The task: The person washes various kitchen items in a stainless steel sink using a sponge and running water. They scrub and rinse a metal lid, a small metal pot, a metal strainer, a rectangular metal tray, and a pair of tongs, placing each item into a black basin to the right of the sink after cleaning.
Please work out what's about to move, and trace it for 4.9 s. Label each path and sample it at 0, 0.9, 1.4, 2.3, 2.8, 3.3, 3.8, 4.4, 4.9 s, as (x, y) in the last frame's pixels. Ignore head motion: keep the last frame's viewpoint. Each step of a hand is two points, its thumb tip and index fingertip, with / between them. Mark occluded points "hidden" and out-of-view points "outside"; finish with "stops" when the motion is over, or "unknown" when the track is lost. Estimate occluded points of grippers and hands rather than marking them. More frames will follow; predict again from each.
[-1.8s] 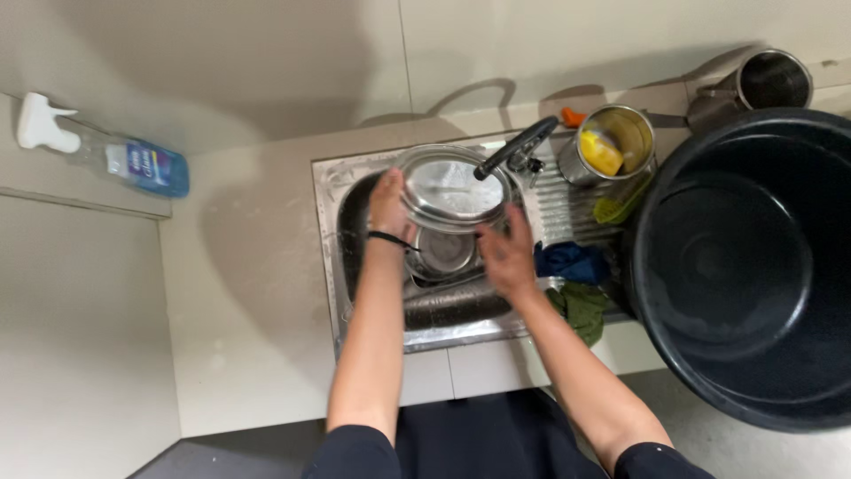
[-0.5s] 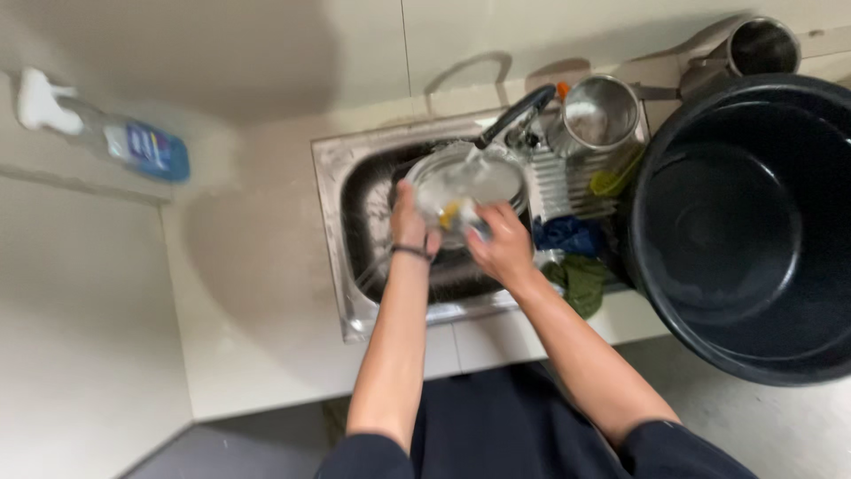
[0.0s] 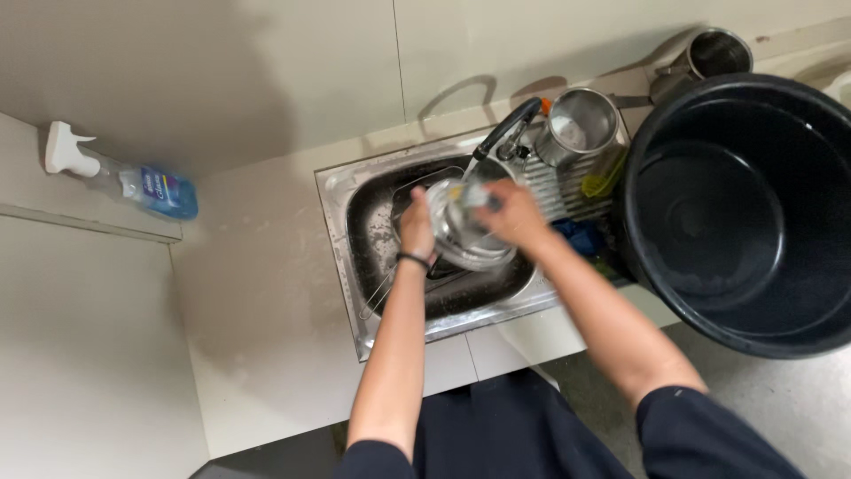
oval metal plate: (472, 224) (427, 197) (474, 195) (464, 204) (439, 187) (516, 224) (461, 184) (805, 219) (694, 219)
yellow sponge: (464, 197) (569, 122) stops
small steel bowl: (445, 239) (445, 239) (445, 239) (445, 239) (445, 239) (445, 239) (459, 228) (475, 216) (488, 210)
left hand: (415, 197)/(437, 202) (391, 171)/(410, 181) (401, 169)/(408, 173) (413, 189)/(422, 191) (381, 185)/(393, 178) (483, 180)/(495, 171) (399, 181)/(416, 176) (444, 222)/(421, 217) (474, 199)/(469, 202)
right hand: (476, 212)/(481, 190) (427, 157)/(427, 156) (539, 190)/(542, 176) (438, 146)/(442, 150) (461, 187)/(465, 165) (561, 284)/(568, 266) (442, 227)/(440, 216) outside (740, 258)/(772, 252)

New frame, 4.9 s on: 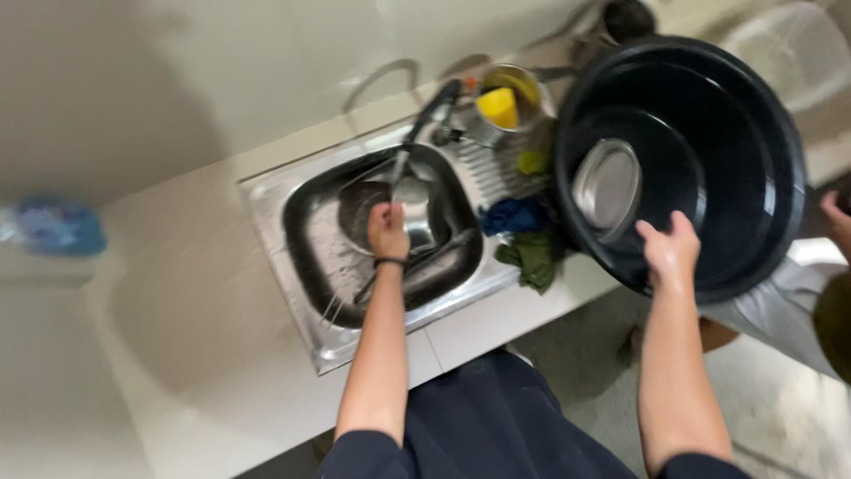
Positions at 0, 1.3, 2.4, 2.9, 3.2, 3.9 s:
small steel bowl: (412, 216) (421, 218) (407, 199) (412, 215) (398, 200) (369, 172)
left hand: (398, 207)/(394, 210) (377, 208)/(376, 200) (369, 202)/(356, 190) (377, 219)/(379, 218) (363, 184)/(351, 167) (318, 187)/(318, 172)
right hand: (641, 225)/(665, 216) (380, 211)/(365, 177) (371, 218)/(363, 197) (459, 221)/(459, 196) (428, 224)/(427, 211) (469, 267)/(470, 235)

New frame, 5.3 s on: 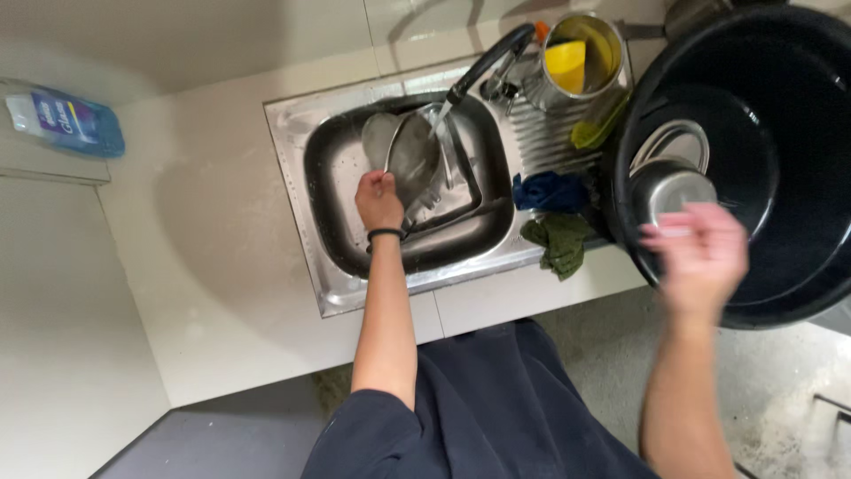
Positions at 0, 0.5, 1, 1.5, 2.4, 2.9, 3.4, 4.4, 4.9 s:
large round mesh strainer: (414, 160) (439, 153) (402, 126) (455, 138) (467, 147) (454, 168) (386, 124) (449, 161) (403, 98)
left hand: (388, 176)/(385, 176) (384, 172)/(393, 166) (356, 243)/(364, 240) (419, 134)/(427, 122) (411, 122)/(451, 132) (406, 145)/(407, 141) (330, 133)/(328, 130) (397, 152)/(376, 146) (331, 184)/(298, 161)
right hand: (671, 229)/(694, 210) (455, 180)/(453, 163) (432, 121)/(432, 104) (484, 171)/(482, 159) (492, 194)/(476, 184) (413, 136)/(397, 105) (446, 153)/(448, 111) (470, 178)/(496, 158) (428, 116)/(432, 100)

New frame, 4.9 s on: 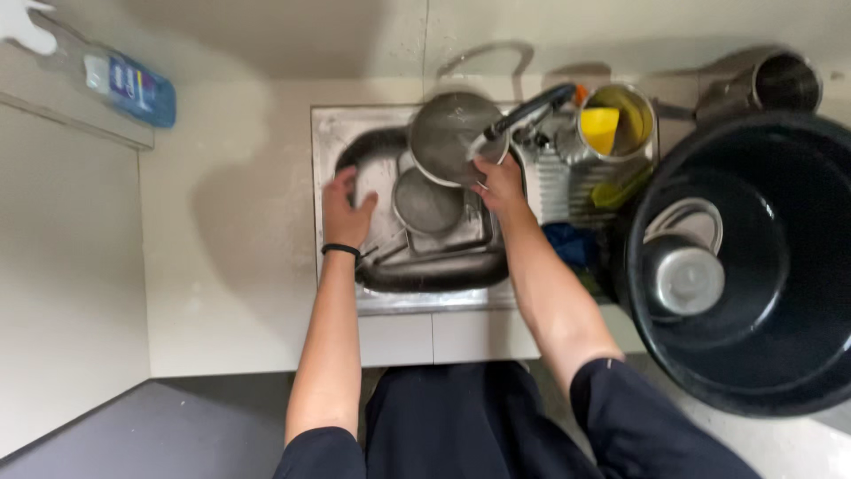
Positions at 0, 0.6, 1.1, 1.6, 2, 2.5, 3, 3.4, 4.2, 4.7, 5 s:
large round mesh strainer: (459, 138) (723, 291) (698, 297) stops
long-handled mesh skimmer: (428, 202) (514, 176) (440, 181) (413, 135) (452, 150) (475, 189) (483, 182) (455, 151) (475, 185) (425, 130) (435, 127)
left hand: (375, 200)/(351, 173) (480, 224)/(475, 223) (478, 222)/(466, 215) (440, 244)/(441, 240) (471, 202)/(476, 201) (485, 228)/(480, 226) (476, 225)/(479, 215) (442, 200)/(407, 168) (474, 238)/(484, 248) (394, 163)/(387, 163) (403, 163)/(389, 153)
right hand: (478, 161)/(485, 147) (739, 331)/(734, 323) (474, 280)/(500, 239) (469, 200)/(474, 208) (489, 232)/(489, 242) (470, 158)/(481, 146) (491, 158)/(486, 146) (476, 175)/(487, 154) (500, 158)/(509, 135) (510, 279)/(514, 264) (514, 301)/(514, 288)

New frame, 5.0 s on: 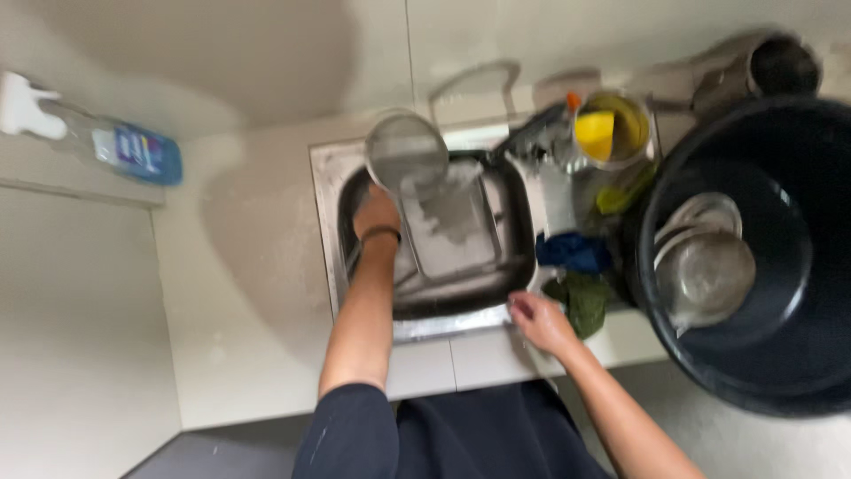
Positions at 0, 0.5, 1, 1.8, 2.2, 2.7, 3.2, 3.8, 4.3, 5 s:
long-handled mesh skimmer: (407, 153) (472, 189) (469, 164) (453, 169) (414, 128) (531, 207) (834, 320) (733, 210) stops
small steel ladle: hidden hidden hidden hidden hidden hidden hidden (456, 171) (445, 201) (466, 180)
left hand: (384, 190)/(370, 182) (475, 256)/(460, 237) (466, 232)/(466, 203) (464, 187)/(465, 179) (407, 153)/(397, 147) (450, 231)/(438, 228) (486, 226)/(464, 204) (459, 199)/(454, 187) (444, 231)/(458, 246) (454, 164)/(454, 167)
right hand: (513, 310)/(512, 296) (459, 181)/(465, 170) (477, 179)/(507, 154) (454, 241)/(459, 213) (477, 247)/(474, 214) (572, 315)/(571, 304) (774, 440)/(782, 426) (607, 303)/(618, 285) (434, 193)/(437, 182) (475, 213)/(466, 229)

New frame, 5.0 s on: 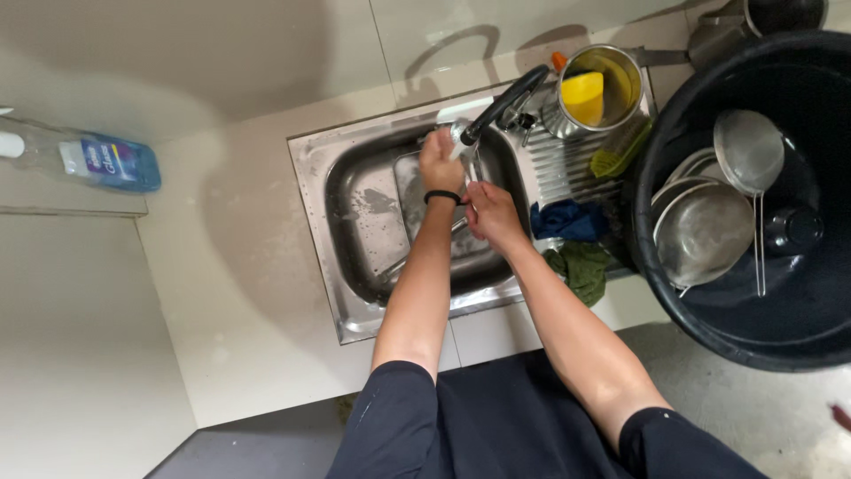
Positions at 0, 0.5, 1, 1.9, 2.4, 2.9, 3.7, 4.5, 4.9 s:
small steel ladle: (461, 150) (448, 120) (545, 205) (700, 231) (804, 248) (804, 248) (804, 248) hidden hidden
steel spoon: hidden hidden hidden (437, 130) (505, 184) (481, 184) (737, 254) stops
rectangular metal tray: (428, 206) (428, 206) (428, 206) (428, 206) (428, 206) (428, 206) (428, 206) (445, 178) (451, 163)
metal tongs: (445, 234) (445, 234) (445, 234) (445, 234) (445, 234) (445, 234) (422, 231) (410, 267) (410, 267)
left hand: (447, 135)/(448, 138) (442, 114)/(435, 98) (454, 128)/(449, 142) (448, 133)/(454, 124) (492, 144)/(485, 138) (447, 130)/(450, 133) (475, 237)/(471, 239) (372, 194)/(394, 197) (381, 167)/(403, 172)
right hand: (474, 185)/(466, 202) (453, 151)/(453, 175) (566, 235)/(556, 245) (460, 181)/(453, 174) (520, 217)/(516, 230) (483, 207)/(477, 219) (656, 254)/(651, 242) (587, 230)/(586, 200) (587, 225)/(588, 214)

